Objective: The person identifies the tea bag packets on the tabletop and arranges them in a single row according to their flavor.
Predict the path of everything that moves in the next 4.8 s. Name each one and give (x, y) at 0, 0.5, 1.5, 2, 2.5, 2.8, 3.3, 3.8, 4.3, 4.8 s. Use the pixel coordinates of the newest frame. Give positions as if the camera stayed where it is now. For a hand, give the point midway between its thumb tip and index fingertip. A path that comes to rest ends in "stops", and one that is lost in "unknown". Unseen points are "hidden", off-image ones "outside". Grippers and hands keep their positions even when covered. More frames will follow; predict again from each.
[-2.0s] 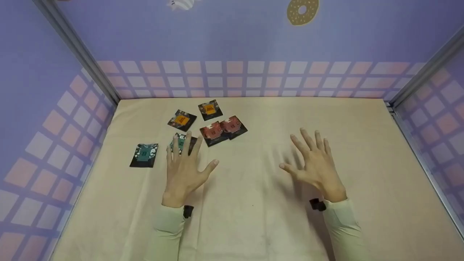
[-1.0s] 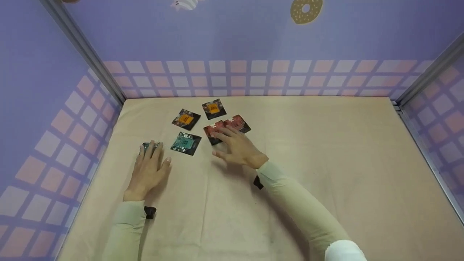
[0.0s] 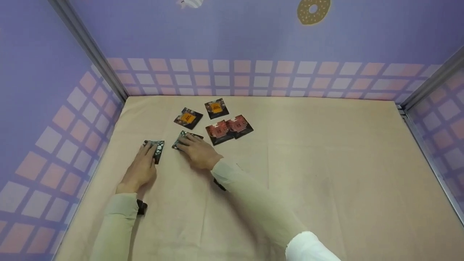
teal tea bag packet: (187, 142) (189, 145) (204, 158) (218, 160) (242, 161) (254, 163) (273, 167) (290, 169) (305, 170) (323, 172)
right hand: (180, 147) (181, 148) (200, 164) (216, 164) (238, 164) (249, 166) (270, 168) (285, 169) (301, 170) (318, 169)

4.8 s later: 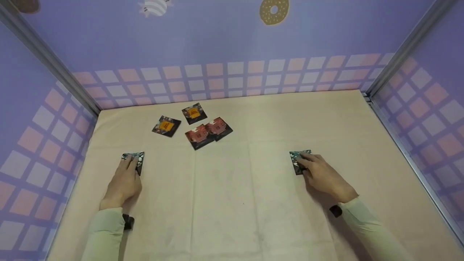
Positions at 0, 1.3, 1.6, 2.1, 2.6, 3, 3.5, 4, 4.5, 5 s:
teal tea bag packet: (131, 164) (169, 172) (180, 173) (199, 173) (221, 172) (236, 170) (251, 169) (267, 167) (277, 166) (280, 165)
left hand: (134, 161) (174, 168) (184, 169) (204, 170) (226, 167) (241, 166) (256, 165) (271, 164) (282, 165) (285, 163)

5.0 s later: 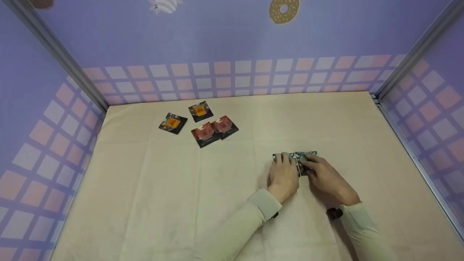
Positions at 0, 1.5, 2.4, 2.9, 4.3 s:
red tea bag packet: (205, 134) (205, 134) (205, 134) (204, 137) (230, 159)
left hand: (291, 163) (231, 128) (210, 127) (210, 131) (235, 155)

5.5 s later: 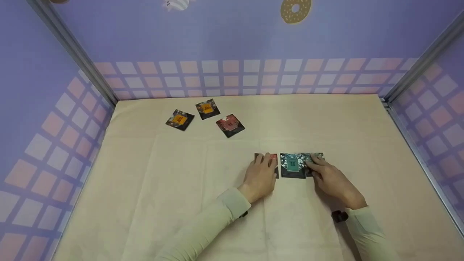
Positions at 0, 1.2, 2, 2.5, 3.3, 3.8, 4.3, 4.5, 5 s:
red tea bag packet: (231, 125) (231, 125) (230, 126) (231, 126) (230, 129) (230, 134) (234, 141) (236, 144) (240, 152)
left hand: (273, 163) (259, 145) (241, 122) (236, 120) (236, 127) (236, 131) (240, 139) (242, 143) (246, 151)

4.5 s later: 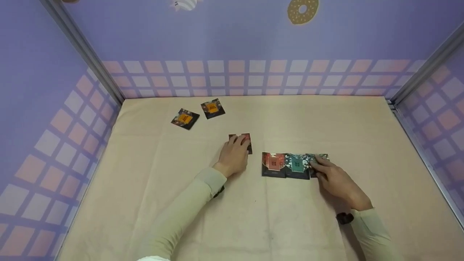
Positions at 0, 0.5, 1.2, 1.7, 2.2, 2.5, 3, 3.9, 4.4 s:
red tea bag packet: (241, 144) (244, 152) (251, 163) stops
left hand: (246, 143) (250, 151) (258, 162) (257, 161) (238, 140) (217, 126) (195, 114) (189, 114) (195, 118)

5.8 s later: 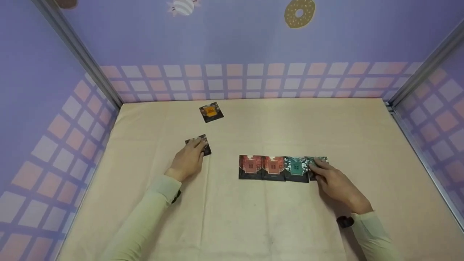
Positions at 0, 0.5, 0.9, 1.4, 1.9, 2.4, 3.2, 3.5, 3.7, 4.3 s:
orange and black tea bag packet: (198, 146) (203, 151) (209, 157) (218, 162) (226, 165) stops
left hand: (202, 144) (208, 150) (214, 156) (222, 161) (230, 164) (233, 165) (226, 142) (223, 124) (220, 118) (218, 112)

